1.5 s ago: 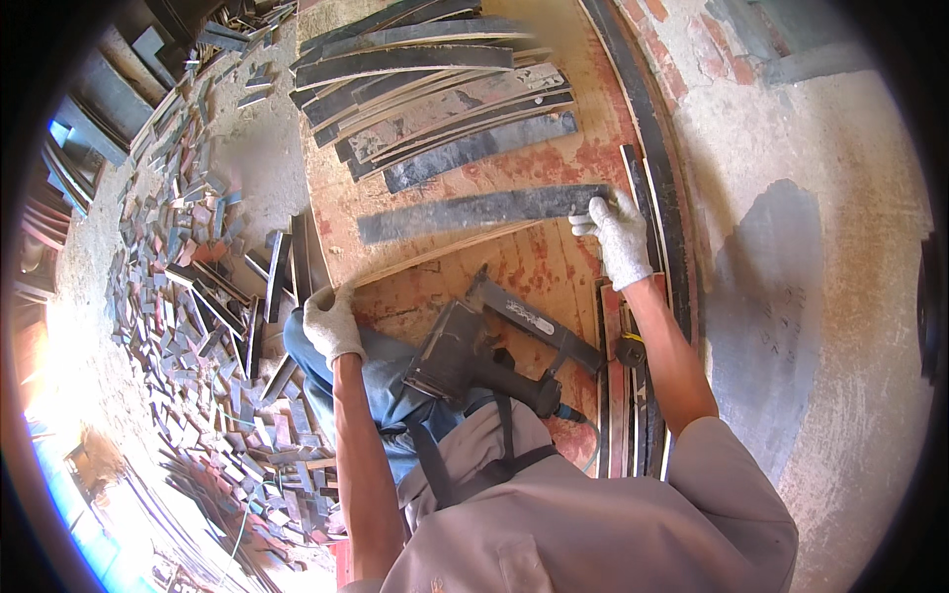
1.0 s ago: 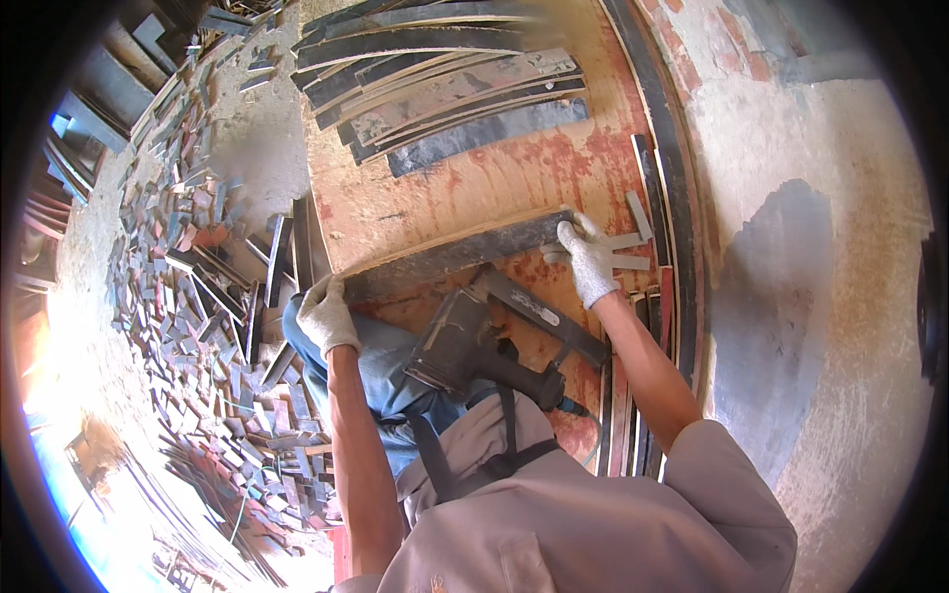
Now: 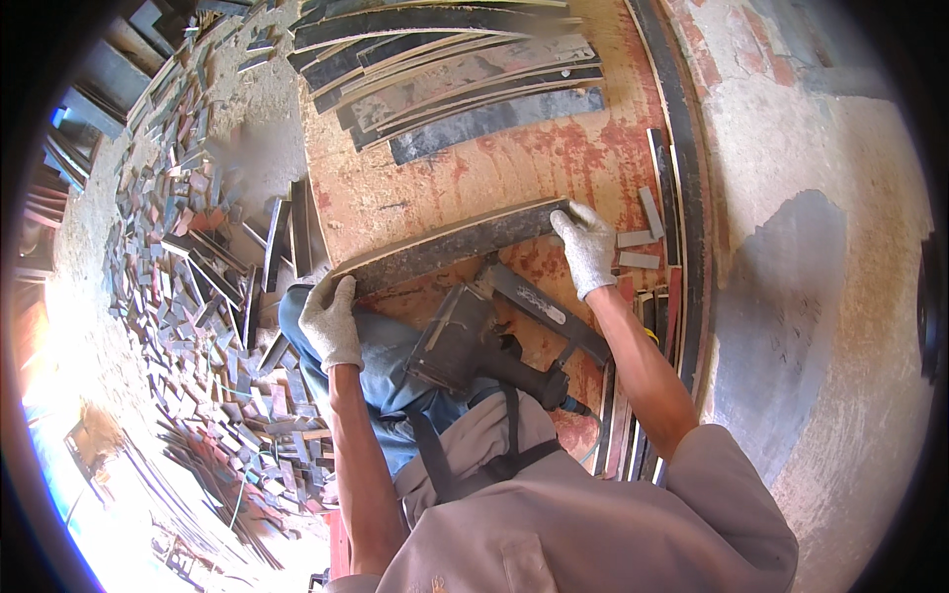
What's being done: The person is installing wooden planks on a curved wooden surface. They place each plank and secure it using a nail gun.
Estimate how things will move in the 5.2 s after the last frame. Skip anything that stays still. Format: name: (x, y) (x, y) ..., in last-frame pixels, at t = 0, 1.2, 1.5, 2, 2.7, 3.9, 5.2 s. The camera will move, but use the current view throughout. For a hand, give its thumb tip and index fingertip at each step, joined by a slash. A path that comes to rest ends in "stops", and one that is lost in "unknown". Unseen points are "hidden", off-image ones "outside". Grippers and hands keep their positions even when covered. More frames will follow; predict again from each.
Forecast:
black pneumatic nail gun: (486, 344) (486, 344) (486, 344) (486, 344) (494, 336) (624, 262) (596, 267)
left hand: (347, 280)/(337, 271) (341, 281)/(331, 277) (345, 276)/(332, 275) (458, 238)/(447, 235) (454, 234)/(446, 232) (458, 233)/(449, 233) (354, 252)/(365, 270)
right hand: (553, 215)/(563, 200) (554, 223)/(563, 208) (551, 211)/(562, 208) (550, 210)/(562, 210) (498, 373)/(520, 307) (607, 296)/(606, 310) (575, 299)/(572, 315)

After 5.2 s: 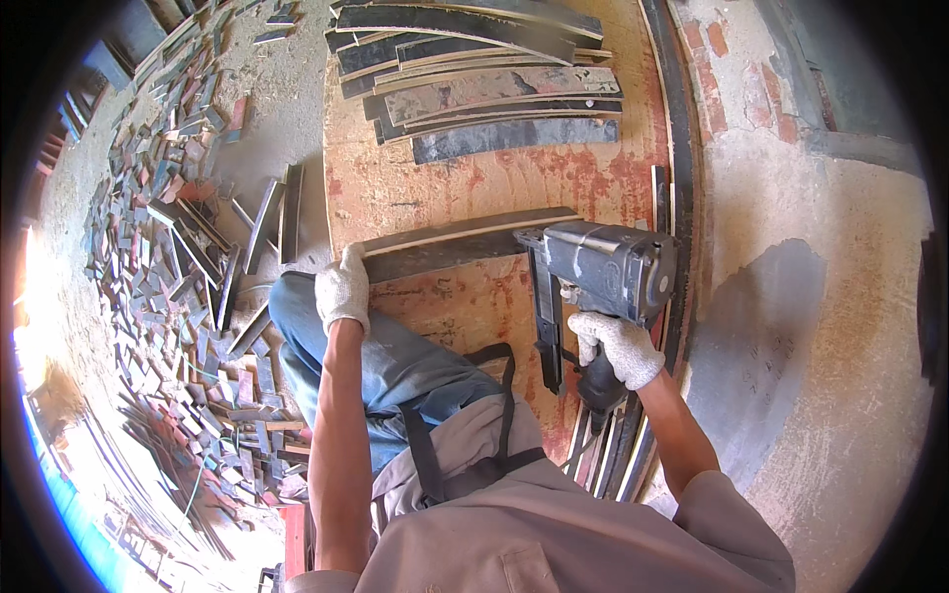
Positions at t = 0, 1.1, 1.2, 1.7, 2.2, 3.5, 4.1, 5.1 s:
black pneumatic nail gun: (596, 289) (560, 301) (569, 302) (546, 310) (478, 339) stops
pair of dark plywood planks: (463, 242) (512, 238) (515, 239) (517, 235) (263, 244) hidden hidden hidden
pair of worn plywood planks: (501, 89) (501, 89) (501, 89) (501, 89) (501, 89) (477, 235) (477, 232) (478, 242)
black plywood plank: hidden hidden hidden hidden hidden (500, 125) (500, 125) (455, 206)
left hand: (357, 244)/(364, 264) (427, 254)/(436, 256) (427, 253)/(438, 257) (427, 253)/(434, 267) (174, 301)/(185, 294) (361, 243)/(346, 232) (361, 245)/(343, 241) (363, 236)/(334, 212)
right hand: (574, 316)/(568, 331) (542, 339)/(543, 344) (546, 342)/(539, 330) (525, 352)/(527, 343) (480, 368)/(496, 339) (561, 237)/(575, 208) (574, 214)/(576, 216) (552, 195)/(551, 182)

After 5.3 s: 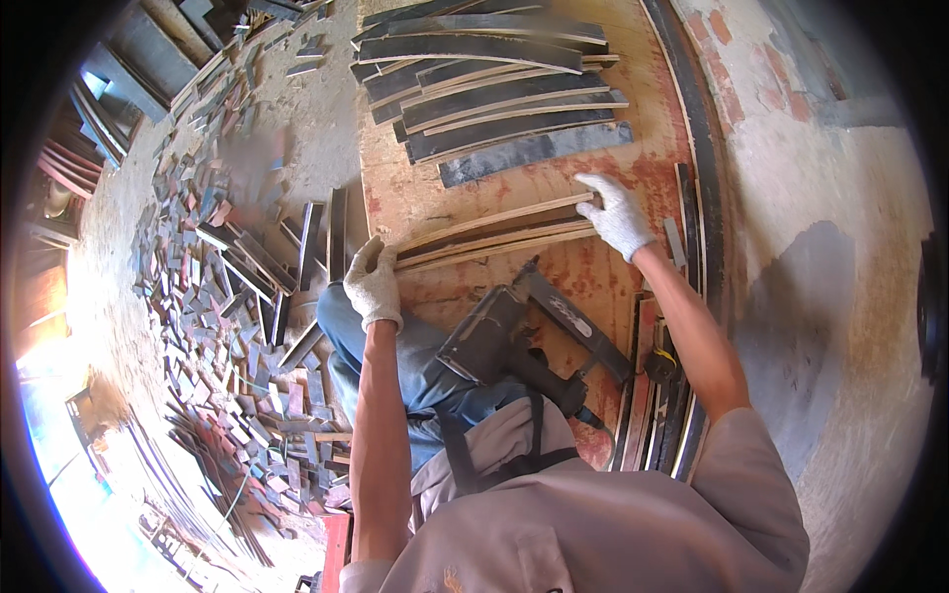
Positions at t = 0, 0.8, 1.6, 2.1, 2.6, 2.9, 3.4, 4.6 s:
blue-gray plywood plank: (534, 148) (533, 150) (480, 179) (493, 190) (492, 192) (492, 192) (488, 202) (499, 210)
dark gray plywood plank: (516, 113) (516, 113) (516, 113) (516, 113) (510, 129) (508, 152) (487, 168) (484, 174)
left hand: (392, 248)/(376, 237) (389, 249)/(376, 246) (378, 232)/(361, 226) (378, 216)/(357, 201) (385, 196)/(365, 181) (389, 187)/(369, 172) (385, 187)/(365, 191) (368, 196)/(365, 198)
right hand: (582, 203)/(580, 179) (598, 150)/(629, 116) (575, 180)/(571, 166) (620, 134)/(630, 108) (613, 137)/(616, 142) (602, 168)/(605, 155) (583, 165)/(599, 155) (613, 190)/(612, 180)

